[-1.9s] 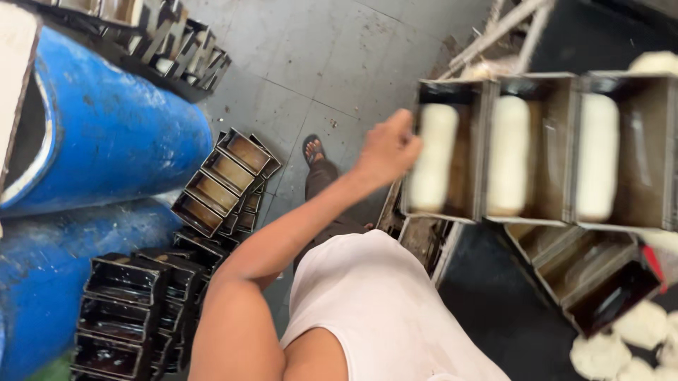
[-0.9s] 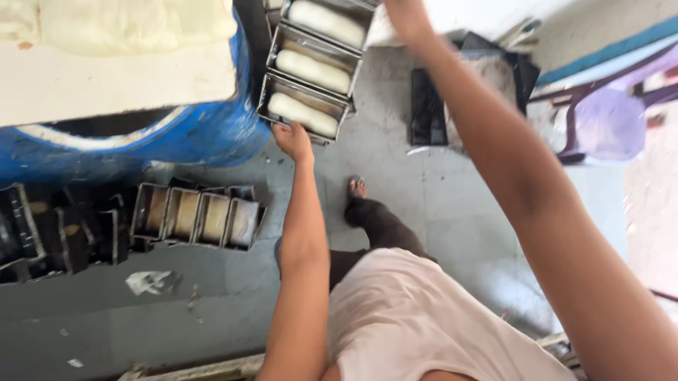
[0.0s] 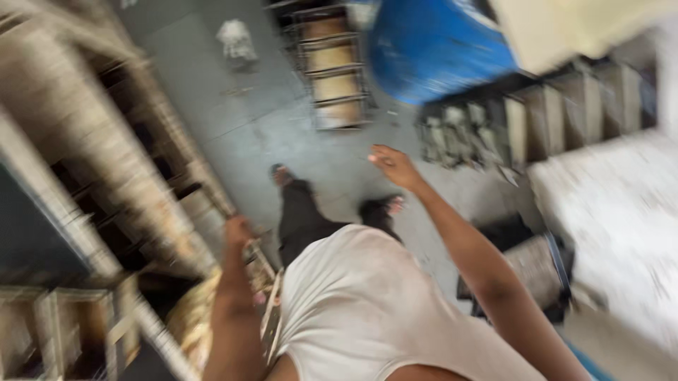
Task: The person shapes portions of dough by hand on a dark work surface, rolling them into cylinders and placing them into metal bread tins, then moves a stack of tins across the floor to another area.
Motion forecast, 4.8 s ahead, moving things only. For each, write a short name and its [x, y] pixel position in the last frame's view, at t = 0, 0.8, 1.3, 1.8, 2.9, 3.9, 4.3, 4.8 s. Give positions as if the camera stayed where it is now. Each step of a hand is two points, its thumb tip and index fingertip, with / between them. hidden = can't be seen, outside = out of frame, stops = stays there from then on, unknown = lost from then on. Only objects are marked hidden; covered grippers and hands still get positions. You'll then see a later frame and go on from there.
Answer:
left hand: [254, 204]/[254, 206] outside outside outside outside outside outside outside
right hand: [373, 158]/[375, 148] outside outside outside outside outside outside outside

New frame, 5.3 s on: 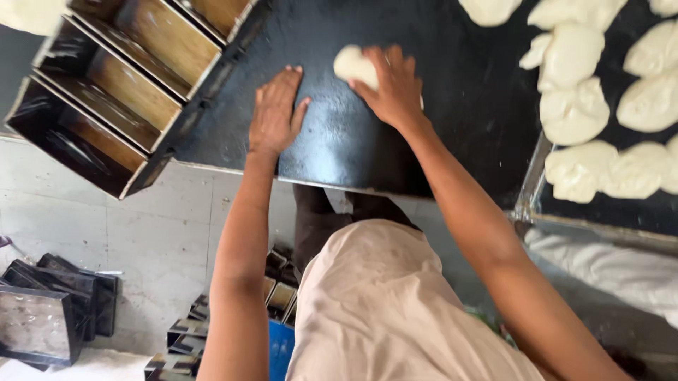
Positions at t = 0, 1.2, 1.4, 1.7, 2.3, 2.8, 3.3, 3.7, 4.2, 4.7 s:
portion of white dough: [373, 74] [353, 67] [367, 72] [361, 67] [366, 55] [361, 35] [367, 57] [382, 55] [394, 57] [375, 50]
left hand: [303, 91]/[293, 58] [371, 32]/outside [362, 70]/[362, 35] [381, 152]/[362, 69] [361, 1]/outside outside [319, 56]/[302, 34] [341, 53]/[313, 17] outside outside
right hand: [350, 73]/[363, 41] [377, 3]/outside [383, 52]/[375, 24] [358, 111]/[368, 65] outside outside [406, 46]/[421, 43] [418, 69]/[430, 50] outside outside

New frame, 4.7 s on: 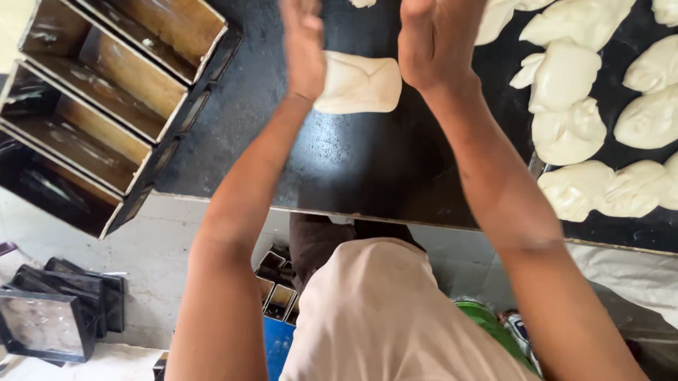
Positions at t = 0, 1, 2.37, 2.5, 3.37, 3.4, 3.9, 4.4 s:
portion of white dough: [356, 84] [359, 94] [342, 107] [348, 86] [335, 56] [334, 68] [338, 148] [347, 64]
left hand: [319, 21]/outside [348, 118]/[351, 102] [354, 127]/[353, 90] [365, 81]/[368, 44] [291, 83]/[262, 53] [291, 82]/[260, 53] [321, 121]/[292, 97] [367, 24]/[365, 14]
right hand: [399, 12]/outside [348, 156]/[370, 100] [322, 183]/[356, 115] [315, 136]/[336, 63] [320, 43]/[330, 35] [325, 65]/[334, 44] [375, 149]/[395, 130] [344, 44]/outside

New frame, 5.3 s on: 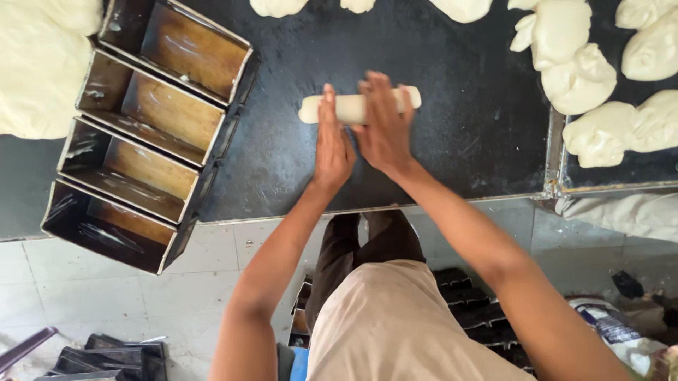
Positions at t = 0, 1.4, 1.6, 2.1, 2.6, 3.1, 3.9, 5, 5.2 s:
portion of white dough: [358, 106] [365, 82] [342, 87] [219, 40] [186, 52] stops
portion of white dough: [462, 8] [462, 8] [462, 8] [462, 8] [462, 8] [462, 8] [468, 42] [452, 92] [431, 96]
left hand: [347, 117]/[335, 86] [326, 91]/[317, 65] [312, 102]/[284, 90] [182, 35]/outside [247, 79]/[251, 51] [370, 98]/[374, 69] [367, 104]/[365, 76] [437, 134]/[438, 88] [443, 116]/[412, 67]
right hand: [349, 114]/[359, 73] outside outside/[433, 25] [259, 86]/[248, 41] [345, 108]/[357, 91] outside [437, 88]/[451, 73] [465, 82]/[464, 67] [468, 72]/[448, 65]

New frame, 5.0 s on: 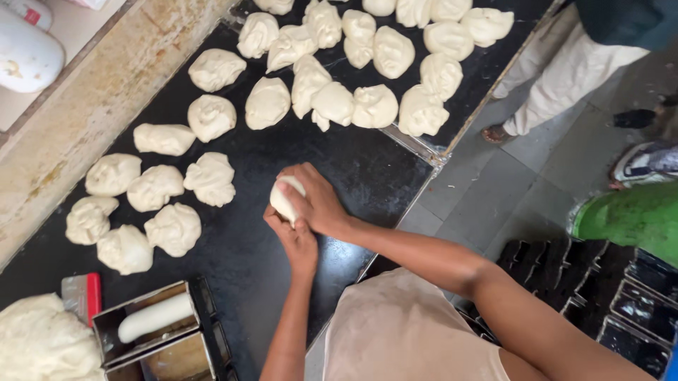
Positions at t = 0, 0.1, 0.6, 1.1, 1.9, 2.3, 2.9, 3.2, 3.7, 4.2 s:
portion of white dough: [287, 198] [276, 213] [266, 187] [282, 202] [298, 210] [303, 187] [310, 151] [286, 197] [276, 214] [289, 227]
left hand: [300, 223]/[285, 199] [286, 218]/[257, 208] [255, 245]/[249, 228] [262, 273]/[245, 270] [264, 273]/[246, 268] [264, 276]/[246, 271] [263, 275]/[246, 269] [263, 273]/[246, 268] [263, 276]/[247, 271] [242, 244]/[223, 238]
right hand: [281, 193]/[282, 181] [277, 188]/[276, 187] [262, 158]/[260, 170] [279, 199]/[257, 180] [303, 234]/[309, 216] unknown

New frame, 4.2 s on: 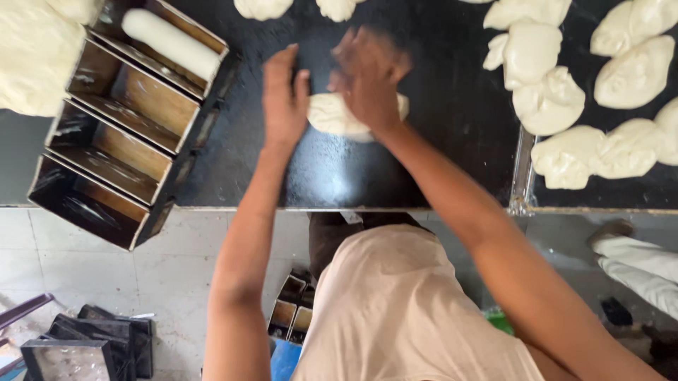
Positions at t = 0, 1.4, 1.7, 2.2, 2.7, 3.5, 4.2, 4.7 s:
portion of white dough: [355, 113] [350, 84] [356, 90] [353, 82] [350, 92] [346, 86] [348, 80] [351, 76]
left hand: [302, 76]/[292, 50] [361, 134]/[346, 64] [348, 38]/[333, 12] [339, 28]/[319, 4] [287, 96]/[261, 80] [359, 43]/[348, 4] [347, 26]/outside [350, 24]/[342, 21]
right hand: [367, 41]/[377, 10] [349, 112]/[358, 64] [365, 34]/[365, 10] [352, 30]/outside [415, 75]/[418, 68] [339, 35]/[345, 5] [368, 2]/outside [353, 6]/[359, 3]

